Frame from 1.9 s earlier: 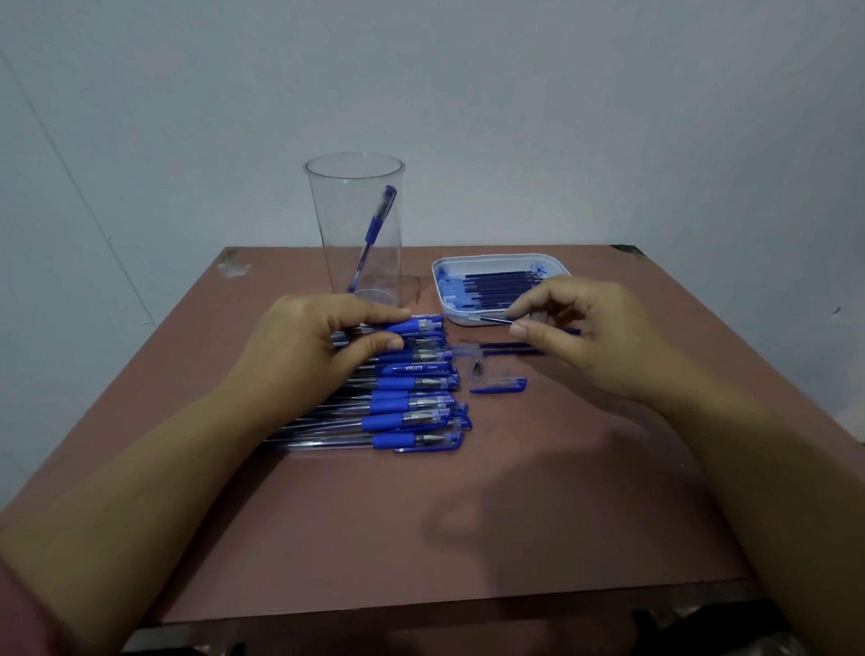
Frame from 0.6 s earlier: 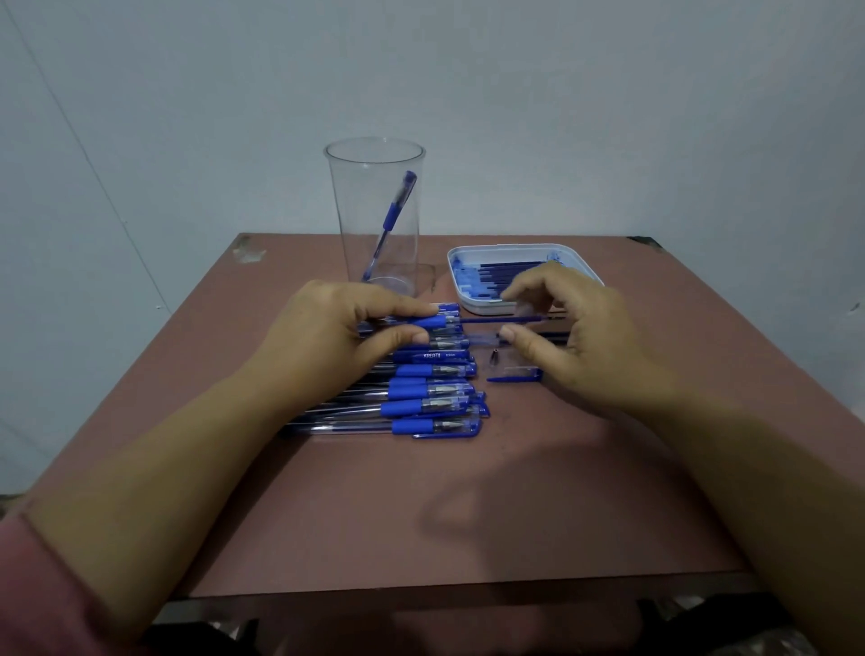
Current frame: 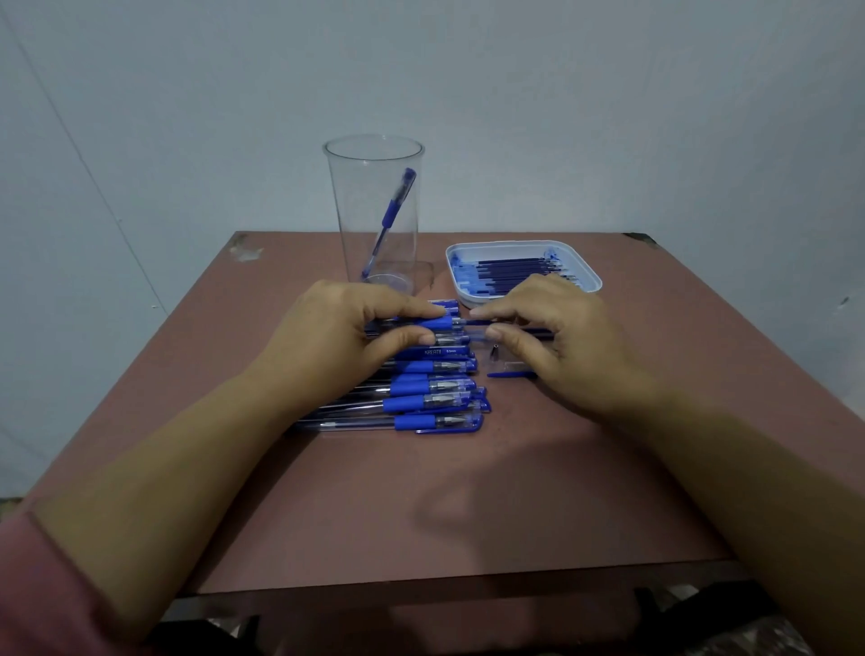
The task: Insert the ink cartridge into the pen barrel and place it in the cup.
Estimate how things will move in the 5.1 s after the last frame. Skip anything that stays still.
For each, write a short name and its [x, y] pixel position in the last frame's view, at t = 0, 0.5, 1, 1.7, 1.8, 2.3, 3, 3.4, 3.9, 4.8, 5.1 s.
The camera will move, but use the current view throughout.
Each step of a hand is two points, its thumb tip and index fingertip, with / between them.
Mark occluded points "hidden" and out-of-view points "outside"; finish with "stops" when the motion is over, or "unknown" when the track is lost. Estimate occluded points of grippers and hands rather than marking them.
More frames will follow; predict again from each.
blue ink cartridge: [470, 322] [402, 322] [401, 321] hidden hidden hidden hidden hidden hidden hidden hidden
small metal pen tip: [495, 353] [495, 353] [494, 342] [471, 313] [468, 319] [468, 317] [471, 316] [469, 318] [470, 317] [463, 313] [463, 314]
clear pen cap with blue clip: [512, 371] [512, 371] [512, 371] [512, 371] [512, 371] [512, 371] [512, 371] [512, 371] [512, 371] [516, 370] [511, 325]
right hand: [488, 324]/[473, 302] [494, 317]/[471, 296] [489, 337]/[484, 339] [475, 320]/[471, 304] [470, 323]/[466, 307] [469, 318]/[464, 286] [471, 323]/[468, 299] [468, 316]/[465, 307] [467, 322]/[468, 309] [507, 378]/[504, 363] [499, 330]/[503, 315]

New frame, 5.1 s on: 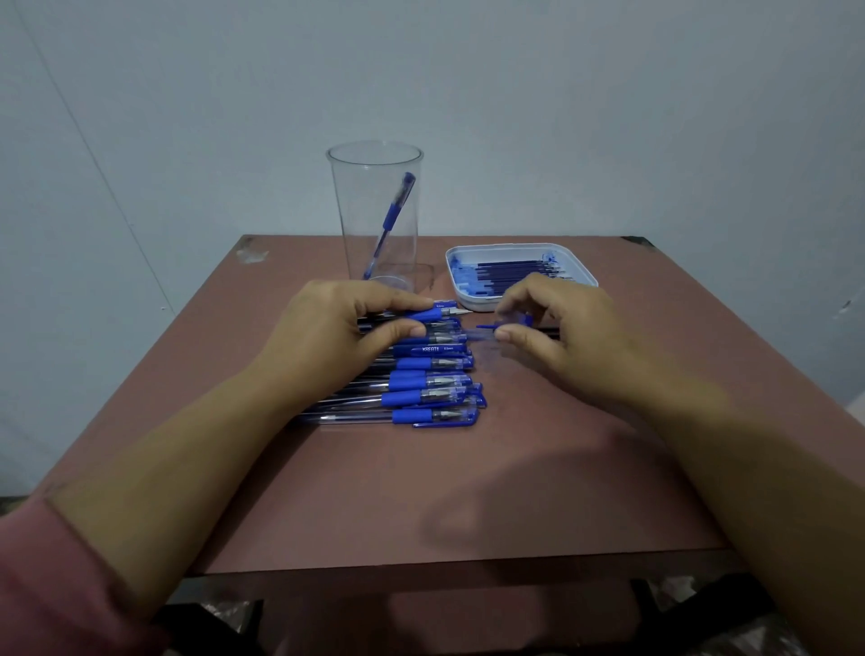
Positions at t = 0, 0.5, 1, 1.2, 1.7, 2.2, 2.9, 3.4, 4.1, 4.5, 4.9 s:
clear pen barrel with blue grip: [377, 319] [389, 322] [392, 323] [395, 321] [449, 261] [428, 116] [379, 219] stops
clear pen cap with blue clip: [507, 323] [477, 319] [478, 320] [478, 318] [524, 234] [495, 93] [391, 176] stops
clear pen barrel with blue grip: hidden hidden hidden hidden hidden hidden hidden hidden [382, 318] [398, 317] [405, 311]
clear pen cap with blue clip: hidden hidden hidden hidden hidden hidden hidden hidden [436, 314] [443, 314] [475, 307]
left hand: [423, 324]/[430, 296] [432, 329]/[440, 300] [435, 326]/[440, 303] [436, 327]/[441, 300] [425, 386]/[379, 304] [422, 391]/[382, 311] [418, 389]/[380, 305] [420, 389]/[382, 306] [422, 388]/[382, 310] [428, 368]/[398, 290] [423, 318]/[452, 289]
right hand: [495, 328]/[498, 314] [465, 326]/[465, 309] [461, 324]/[460, 312] [458, 326]/[456, 313] [503, 236]/[500, 227] [486, 94]/[490, 76] [409, 158]/[396, 165] [446, 243]/[435, 224] [444, 351]/[442, 341] [459, 317]/[456, 323] [478, 289]/[472, 302]

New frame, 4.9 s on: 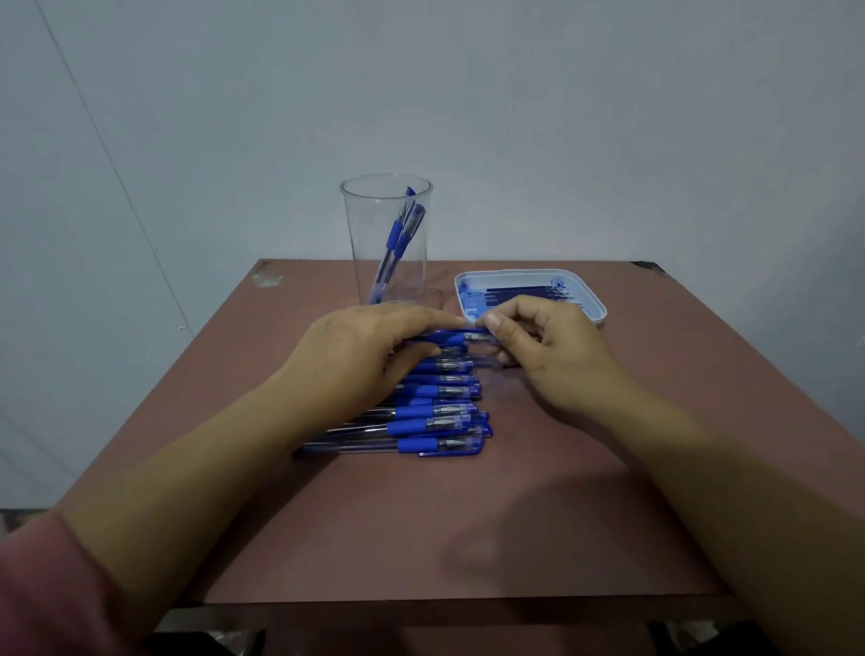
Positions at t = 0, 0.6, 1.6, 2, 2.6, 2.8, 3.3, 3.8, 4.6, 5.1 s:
clear pen barrel with blue grip: [412, 339] [395, 352] [382, 353] [382, 356] [385, 353] stops
clear pen cap with blue clip: [481, 335] [469, 344] [506, 358] [511, 397] [506, 403] stops
small metal pen tip: hidden hidden [458, 337] [464, 349] [464, 349] [466, 350] [466, 347] [470, 348] [468, 347] [503, 371]
left hand: [430, 346]/[458, 318] [415, 353]/[452, 328] [418, 350]/[441, 318] [425, 356]/[437, 328] [427, 353]/[440, 331] [426, 352]/[440, 330] [432, 353]/[444, 330] [429, 354]/[443, 328] [433, 352]/[443, 327] [424, 349]/[435, 324]
right hand: [485, 318]/[479, 330] [469, 342]/[459, 331] [510, 367]/[504, 354] [513, 406]/[511, 393] [459, 349]/[460, 346] [457, 365]/[459, 341] [466, 346]/[465, 342] [464, 360]/[465, 339] [468, 346]/[465, 347] [503, 369]/[489, 372]

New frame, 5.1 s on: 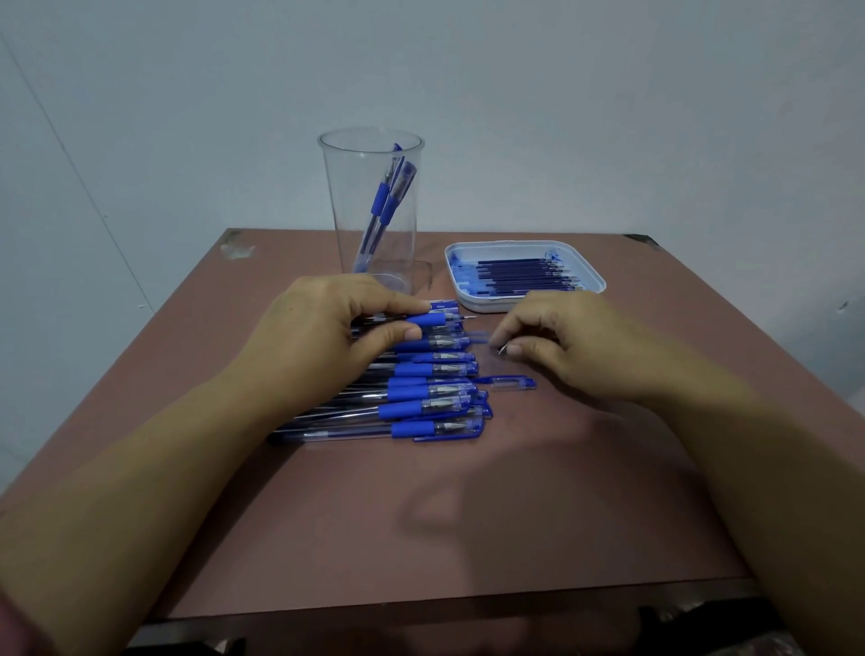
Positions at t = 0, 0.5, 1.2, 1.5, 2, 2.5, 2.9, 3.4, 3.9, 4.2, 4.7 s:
blue ink cartridge: [392, 323] [394, 327] [467, 322] [482, 322] [530, 311] [538, 322] [534, 336] [537, 330] stops
right hand: [502, 347]/[489, 350] [495, 347]/[475, 338] [490, 325]/[479, 303] [496, 323]/[476, 308] [518, 310]/[502, 300] [538, 317]/[526, 314] [533, 334]/[519, 327] [531, 266]/[516, 256] [515, 282]/[504, 271] [511, 279]/[508, 277] [510, 283]/[511, 278]

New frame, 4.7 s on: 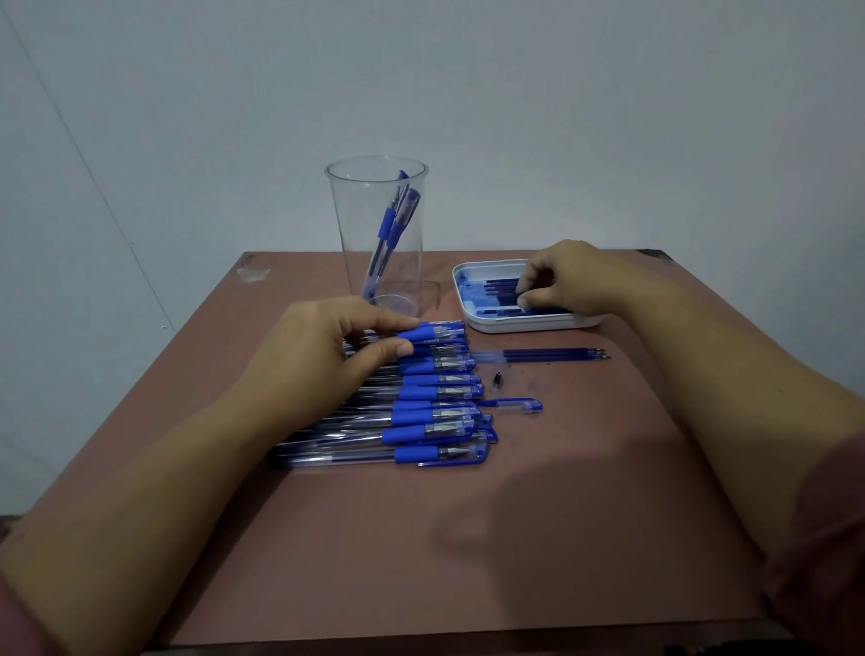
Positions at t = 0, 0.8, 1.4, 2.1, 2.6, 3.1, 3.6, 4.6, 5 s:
small metal pen tip: [497, 379] [497, 379] [497, 379] [497, 379] [497, 379] [498, 378] [492, 329] [468, 336] [469, 336]
blue ink cartridge: [530, 308] [528, 319] [521, 322] [457, 342] [435, 328] [392, 338] [395, 340] hidden hidden
right hand: [518, 302]/[519, 297] [514, 329]/[516, 319] [510, 330]/[513, 324] [462, 351]/[449, 336] [478, 334]/[465, 311] [496, 377]/[481, 361] [492, 335]/[490, 326] [466, 338]/[466, 332] [466, 338]/[464, 331]

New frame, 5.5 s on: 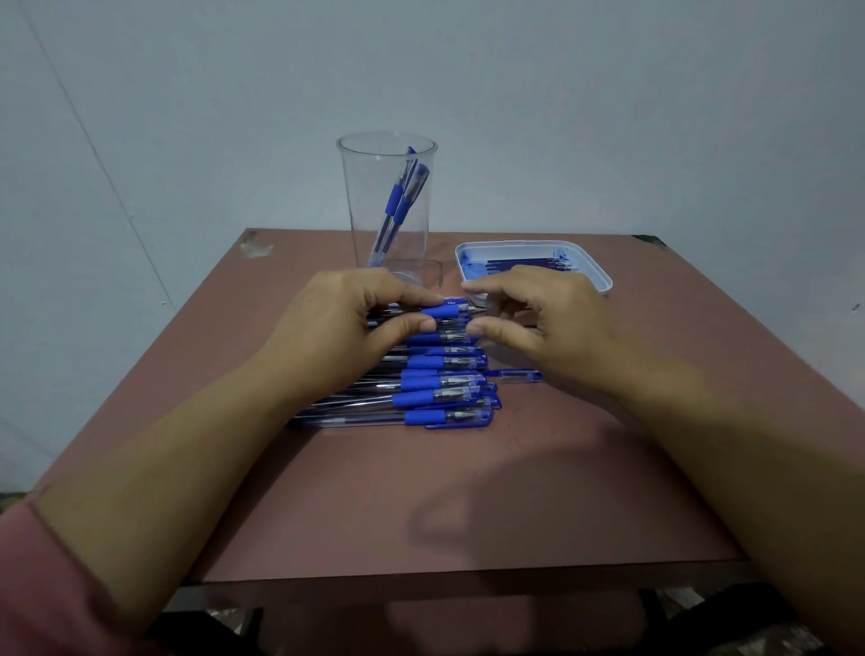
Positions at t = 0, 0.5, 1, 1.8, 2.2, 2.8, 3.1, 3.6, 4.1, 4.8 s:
clear pen barrel with blue grip: [389, 315] [390, 317] [391, 319] [386, 316] [391, 318] [387, 312] [452, 276] [493, 135] [403, 172] [393, 214]
clear pen cap with blue clip: [514, 375] [514, 375] [514, 375] [513, 309] [483, 313] [472, 307] [512, 265] [573, 119] [432, 125] [411, 166]
left hand: [432, 319]/[446, 291] [432, 320]/[446, 294] [434, 323]/[447, 296] [430, 321]/[443, 295] [435, 323]/[444, 297] [421, 315]/[431, 292] [428, 338]/[390, 251] [440, 409]/[405, 311] stops
right hand: [470, 320]/[460, 286] [472, 316]/[471, 305] [471, 318]/[470, 310] [507, 323]/[516, 312] [474, 321]/[471, 306] [459, 311]/[457, 297] [500, 274]/[497, 262] [563, 126]/[561, 105] [437, 128]/[436, 109] [467, 298]/[455, 282]

